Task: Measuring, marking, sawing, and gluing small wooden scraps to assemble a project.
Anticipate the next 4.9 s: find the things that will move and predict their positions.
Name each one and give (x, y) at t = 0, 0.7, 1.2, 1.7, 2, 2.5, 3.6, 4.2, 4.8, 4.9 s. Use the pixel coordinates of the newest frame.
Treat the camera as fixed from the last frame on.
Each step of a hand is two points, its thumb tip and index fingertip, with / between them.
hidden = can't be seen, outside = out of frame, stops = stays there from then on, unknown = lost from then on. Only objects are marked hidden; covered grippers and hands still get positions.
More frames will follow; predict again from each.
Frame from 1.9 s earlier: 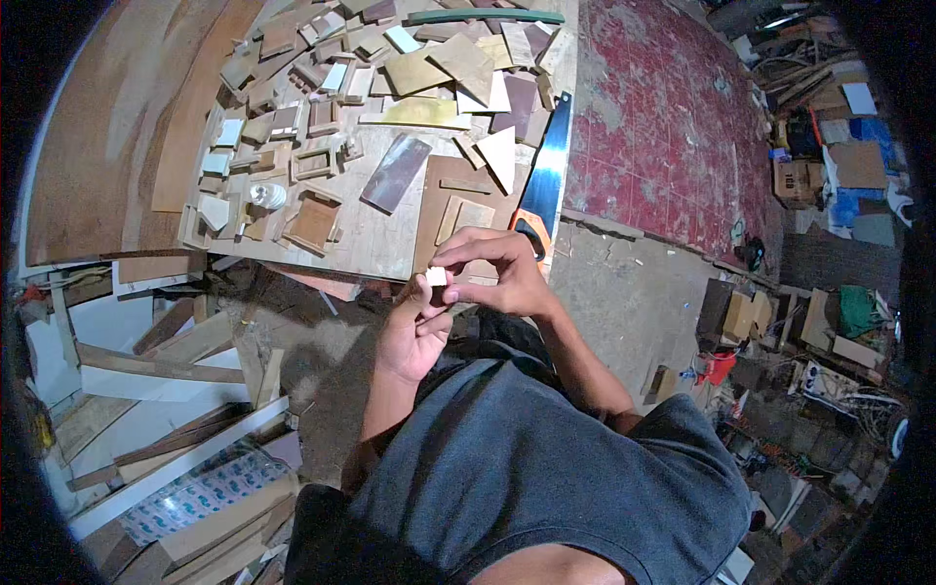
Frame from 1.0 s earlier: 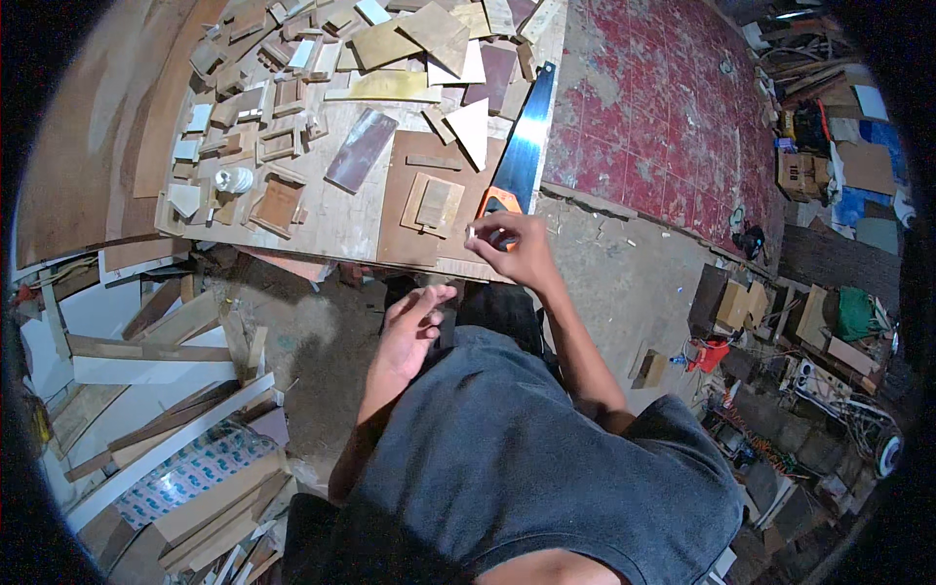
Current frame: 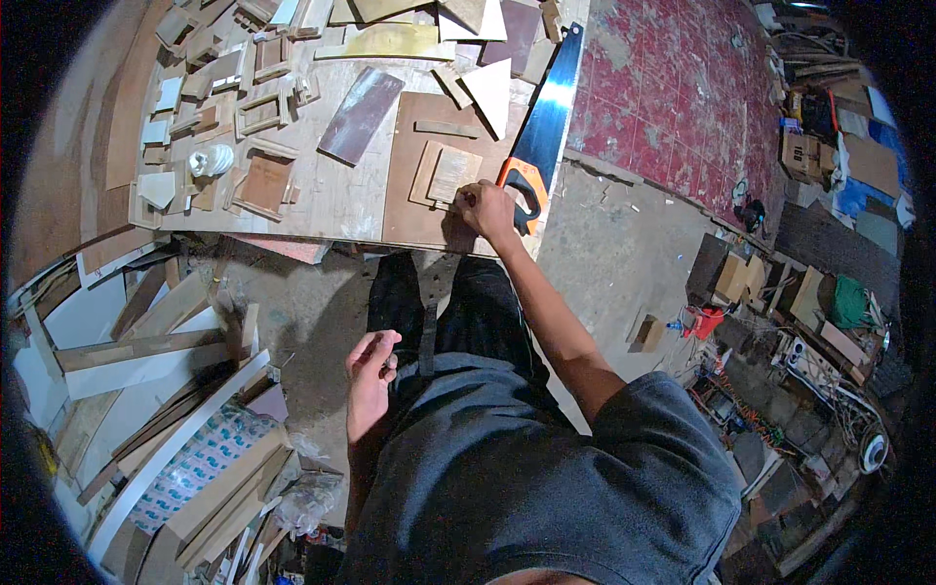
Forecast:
left hand: (386, 336)/(393, 337) (388, 331)/(395, 332) (385, 328)/(392, 331) (384, 326)/(391, 329) (385, 326)/(391, 327) (385, 326)/(389, 327) (376, 325)/(383, 328) (371, 328)/(375, 330) (365, 326)/(372, 329) (363, 326)/(369, 328)
right hand: (461, 200)/(465, 193) (463, 200)/(462, 191) (466, 201)/(462, 190) (464, 202)/(462, 193) (463, 201)/(461, 190) (465, 204)/(463, 191) (462, 198)/(462, 190) (461, 196)/(464, 190) (471, 198)/(475, 188) (481, 198)/(487, 188)

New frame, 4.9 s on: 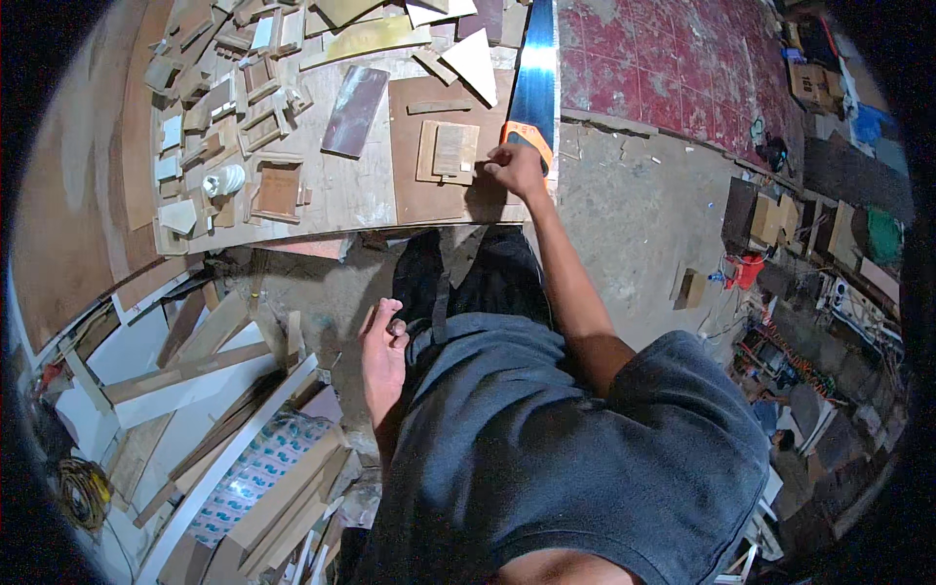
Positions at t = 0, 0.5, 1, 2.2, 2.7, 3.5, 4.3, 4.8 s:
small pale wooden block: (467, 165) (472, 170) (465, 167) (465, 168) (467, 165) (560, 175) hidden hidden
left hand: (384, 304)/(391, 305) (360, 296)/(374, 296) (355, 304)/(374, 305) (353, 297)/(364, 298) (351, 295)/(361, 295) (380, 255)/(388, 264) (472, 277)/(474, 275) (461, 270)/(453, 267)
right hand: (487, 166)/(491, 157) (478, 166)/(485, 164) (469, 168)/(471, 160) (466, 169)/(469, 163) (466, 164)/(469, 161) (559, 179)/(562, 170) (551, 164)/(551, 165) (529, 185)/(545, 191)

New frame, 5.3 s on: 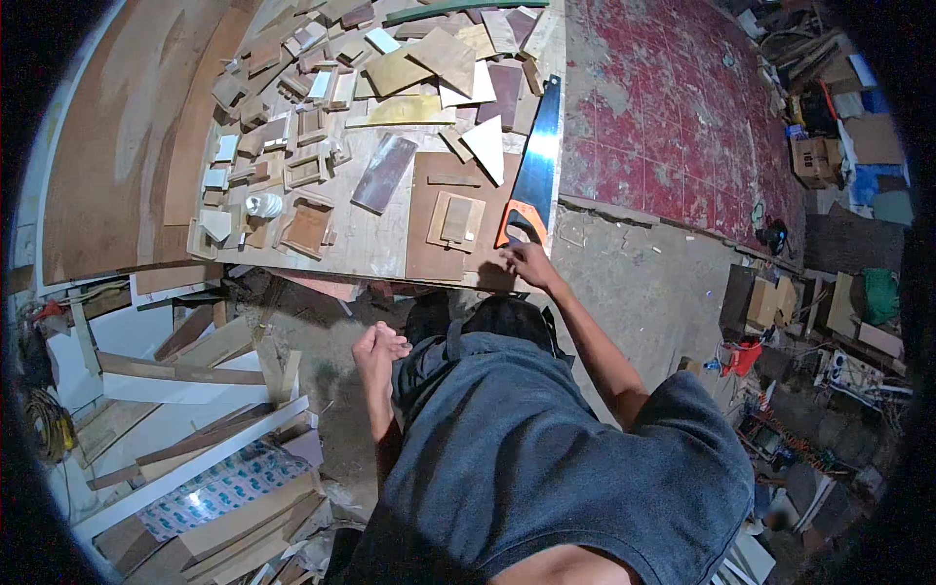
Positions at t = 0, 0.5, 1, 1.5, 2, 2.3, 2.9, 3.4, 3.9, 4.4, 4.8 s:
small pale wooden block: hidden hidden hidden hidden hidden (439, 204) (466, 214) (447, 143) (433, 91) stops
thin wooden glue stick: (392, 339) (367, 342) (344, 344) (323, 346) (326, 352) (348, 344) (383, 329) (388, 367) stops
left hand: (386, 322)/(395, 330) (324, 340)/(324, 333) (317, 330)/(319, 324) (309, 332)/(313, 327) (317, 337)/(323, 334) (337, 324)/(346, 326) (372, 301)/(381, 311) (378, 348)/(387, 360) (373, 332)/(383, 342) stops
right hand: (503, 254)/(505, 257) (424, 189)/(428, 187) (423, 185)/(428, 187) (424, 188)/(423, 187) (418, 189)/(424, 191) (434, 205)/(441, 209) (466, 210)/(487, 218) (446, 95)/(449, 98) (436, 95)/(447, 91) stops

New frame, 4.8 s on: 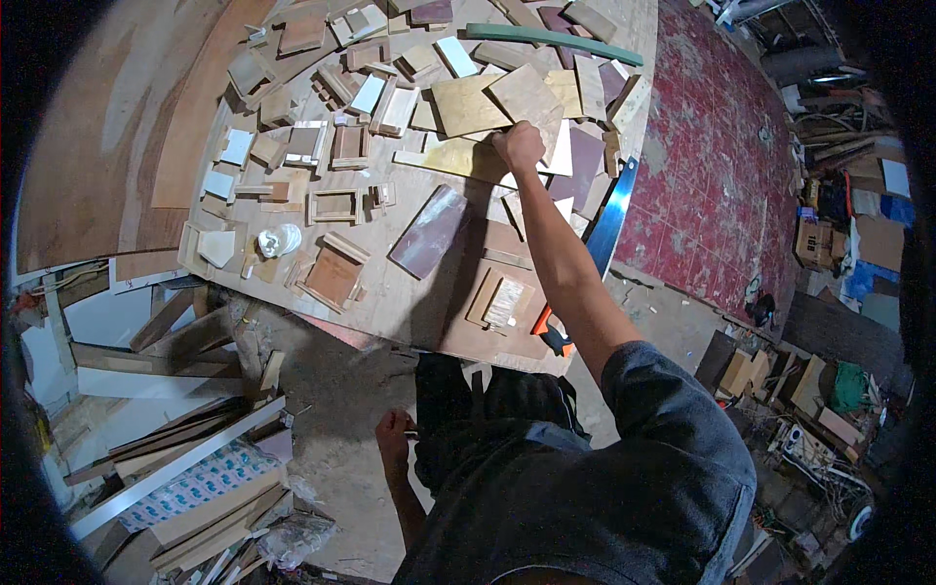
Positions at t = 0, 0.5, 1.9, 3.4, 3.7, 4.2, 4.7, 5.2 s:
small pale wooden block: (497, 135) (506, 253) (549, 405) (552, 386) (548, 336) (512, 315) stops
thin wooden glue stick: (409, 434) hidden (538, 396) (533, 381) (456, 367) (404, 405) (401, 411) (400, 415)
left hand: (400, 408)/(409, 418) (388, 386)/(399, 407) (551, 402)/(545, 401) (547, 389)/(528, 360) (474, 369)/(466, 353) (418, 397)/(413, 387) (415, 402)/(406, 394) (415, 406)/(407, 399)
right hand: (500, 136)/(512, 135) (517, 254)/(509, 255) (551, 413)/(544, 393) (556, 392)/(554, 380) (540, 342)/(540, 332) (519, 316)/(518, 312) stops

